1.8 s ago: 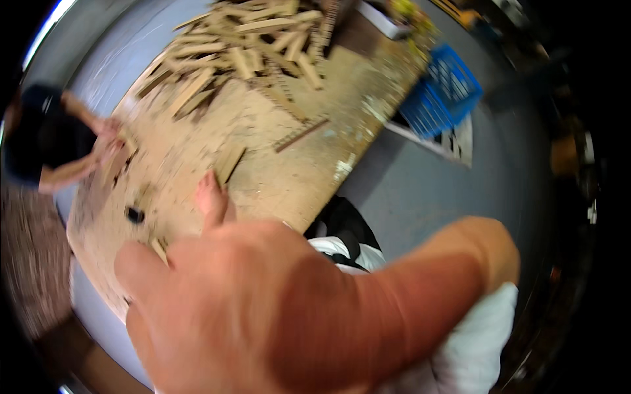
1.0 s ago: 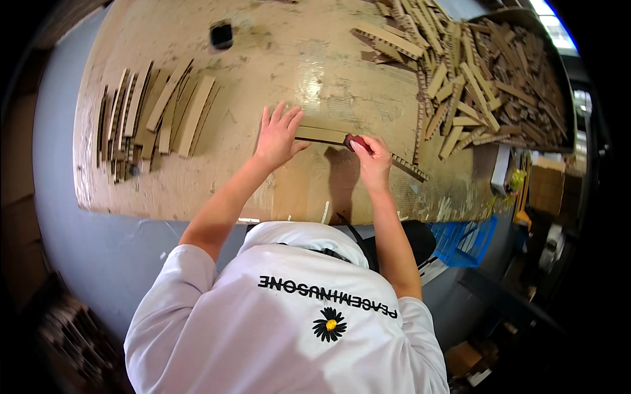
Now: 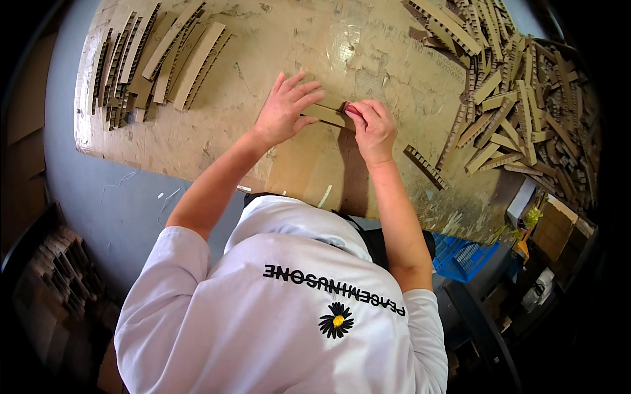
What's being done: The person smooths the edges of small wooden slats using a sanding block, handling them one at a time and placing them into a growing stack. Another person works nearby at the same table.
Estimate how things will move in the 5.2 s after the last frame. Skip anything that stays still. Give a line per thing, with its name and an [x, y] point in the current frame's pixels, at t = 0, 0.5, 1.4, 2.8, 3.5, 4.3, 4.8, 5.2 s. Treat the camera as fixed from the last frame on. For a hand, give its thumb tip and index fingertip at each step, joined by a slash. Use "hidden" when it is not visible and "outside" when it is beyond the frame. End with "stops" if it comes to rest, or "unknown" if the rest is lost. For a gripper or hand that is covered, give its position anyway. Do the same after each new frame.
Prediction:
red-handled block tool: [350, 108] [349, 109] [352, 124] [398, 212] [393, 199] [411, 194] [401, 125] [384, 124]
tan honeycomb slat: hidden hidden hidden hidden [386, 85] [388, 92] [350, 112] [349, 103]
tan honeycomb slat: [426, 167] [426, 167] [426, 167] [426, 167] [426, 167] [379, 106] [343, 131] [344, 123]
left hand: [311, 121]/[322, 96] [316, 120]/[316, 112] [319, 120]/[318, 114] [405, 170]/[439, 162] [358, 111]/[372, 110] [350, 97]/[358, 86] [316, 134]/[320, 118] [323, 125]/[326, 98]
right hand: [350, 111]/[354, 107] [351, 109]/[354, 105] [350, 127]/[354, 120] [398, 209]/[401, 207] [393, 196]/[396, 194] [410, 193]/[412, 190] [403, 126]/[403, 121] [381, 122]/[384, 116]

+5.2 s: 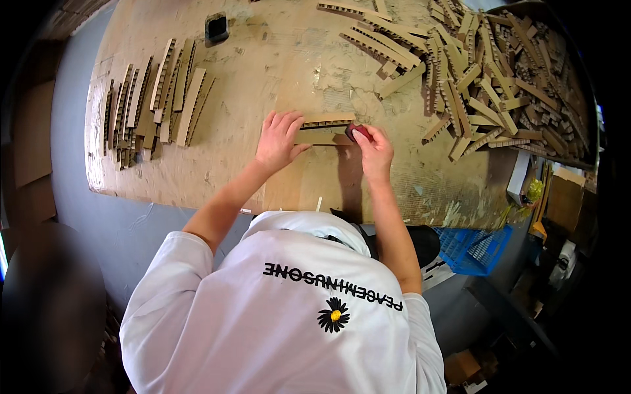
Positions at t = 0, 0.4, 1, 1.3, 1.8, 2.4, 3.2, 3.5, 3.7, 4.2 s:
red-handled block tool: [358, 132] [344, 123] [338, 123] [334, 123] [330, 123] [329, 123] [333, 133] [329, 135] [334, 137] [328, 135]
tan honeycomb slat: [323, 120] [317, 124] [314, 124] [312, 123] [313, 123] [313, 122] [315, 121] [313, 124] [316, 128] [312, 129]
left hand: [305, 145]/[303, 120] [305, 150]/[304, 124] [305, 151]/[303, 121] [303, 144]/[305, 116] [305, 143]/[306, 125] [305, 142]/[305, 133] [304, 141]/[304, 132] [305, 142]/[304, 131] [308, 145]/[309, 122] [303, 144]/[308, 118]
right hand: [355, 131]/[357, 125] [342, 124]/[345, 119] [336, 125]/[338, 118] [333, 125]/[335, 118] [330, 126]/[331, 121] [329, 125]/[329, 120] [331, 137]/[333, 132] stops

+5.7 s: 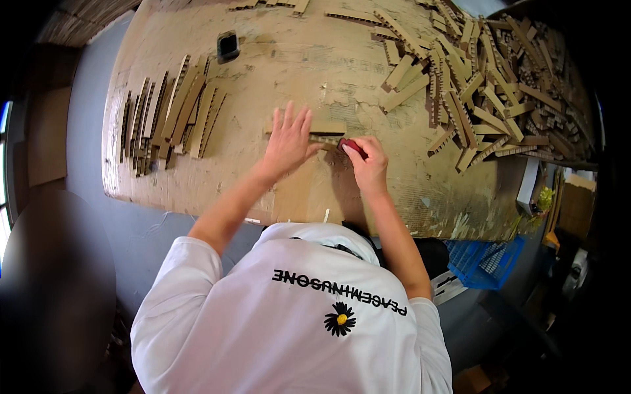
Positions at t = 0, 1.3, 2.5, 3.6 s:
red-handled block tool: [350, 147] [335, 133] [330, 134] [334, 149]
left hand: [317, 146]/[309, 115] [309, 152]/[310, 124] [308, 152]/[307, 140] [310, 156]/[310, 139]
right hand: [348, 147]/[351, 142] [333, 134]/[333, 129] [330, 134]/[331, 129] [333, 149]/[334, 144]

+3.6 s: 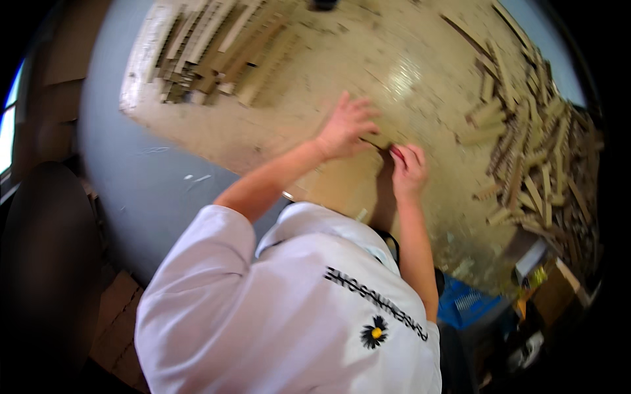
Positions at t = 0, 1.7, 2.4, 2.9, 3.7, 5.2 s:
red-handled block tool: [395, 153] [448, 232] [453, 211] [441, 204] [445, 199] [402, 142]
tan honeycomb slat: hidden hidden [409, 146] [438, 100] [402, 137] [387, 154]
tan honeycomb slat: hidden hidden [419, 90] [433, 91] [400, 126] [387, 141]
left hand: [367, 147]/[375, 131] [493, 176]/[520, 166] [384, 145]/[390, 135] [415, 116]/[419, 96] [376, 151]/[392, 138] [384, 163]/[381, 138]
right hand: [394, 152]/[398, 148] [450, 230]/[451, 228] [454, 210]/[454, 206] [441, 204]/[440, 199] [446, 198]/[445, 192] [402, 144]/[403, 139]

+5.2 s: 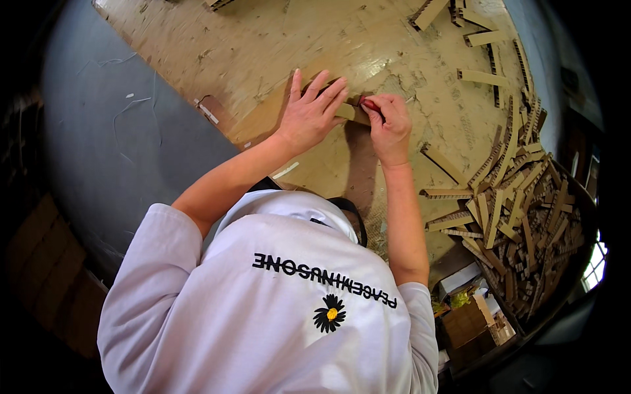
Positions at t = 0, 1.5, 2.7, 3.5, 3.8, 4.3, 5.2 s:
red-handled block tool: [368, 103] [369, 120] [382, 119] [476, 334] [471, 272] [419, 185] [383, 111]
tan honeycomb slat: [345, 112] [341, 110] [337, 93] hidden hidden hidden hidden
tan honeycomb slat: [350, 98] [346, 98] [348, 83] hidden hidden hidden hidden
pair of tan slats: hidden hidden hidden [453, 180] [449, 175] [366, 92] [346, 105]
left hand: [338, 122]/[345, 92] [327, 119]/[328, 110] [309, 94]/[326, 67] [427, 181]/[444, 169] [422, 169]/[428, 165] [325, 111]/[347, 92] [327, 118]/[343, 82]
right hand: [367, 106]/[370, 100] [367, 124]/[370, 117] [376, 124]/[380, 118] [474, 329]/[481, 330] [466, 273]/[474, 270] [416, 183]/[420, 181] [381, 114]/[385, 108]

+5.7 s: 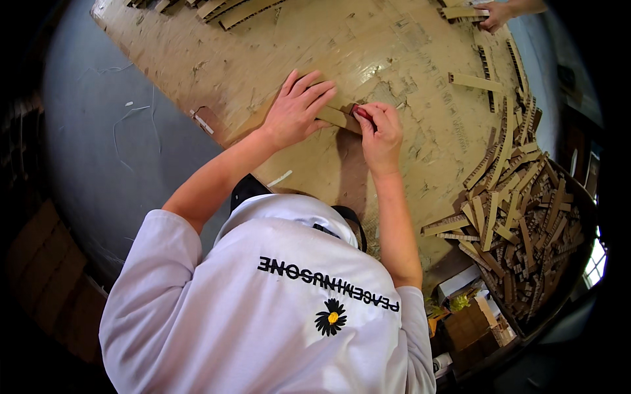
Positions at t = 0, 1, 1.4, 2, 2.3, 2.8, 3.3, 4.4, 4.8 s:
red-handled block tool: [362, 112] [360, 112] [370, 130] [362, 130] [360, 128] [355, 130] outside [413, 214] [450, 251]
pair of tan slats: [335, 111] [335, 112] [340, 113] [337, 113] [338, 113] [338, 113] outside hidden hidden
left hand: [322, 126]/[335, 90] [323, 116]/[330, 98] [323, 115]/[328, 99] [323, 117]/[328, 100] [322, 119]/[327, 100] [317, 127]/[329, 102] [220, 27]/outside [477, 177]/[507, 168] [503, 219]/[517, 191]
right hand: [358, 115]/[363, 109] [359, 114]/[362, 109] [366, 133]/[371, 125] [358, 132]/[363, 126] [357, 131]/[362, 125] [355, 134]/[360, 127] outside [420, 215]/[416, 208] [449, 254]/[453, 253]

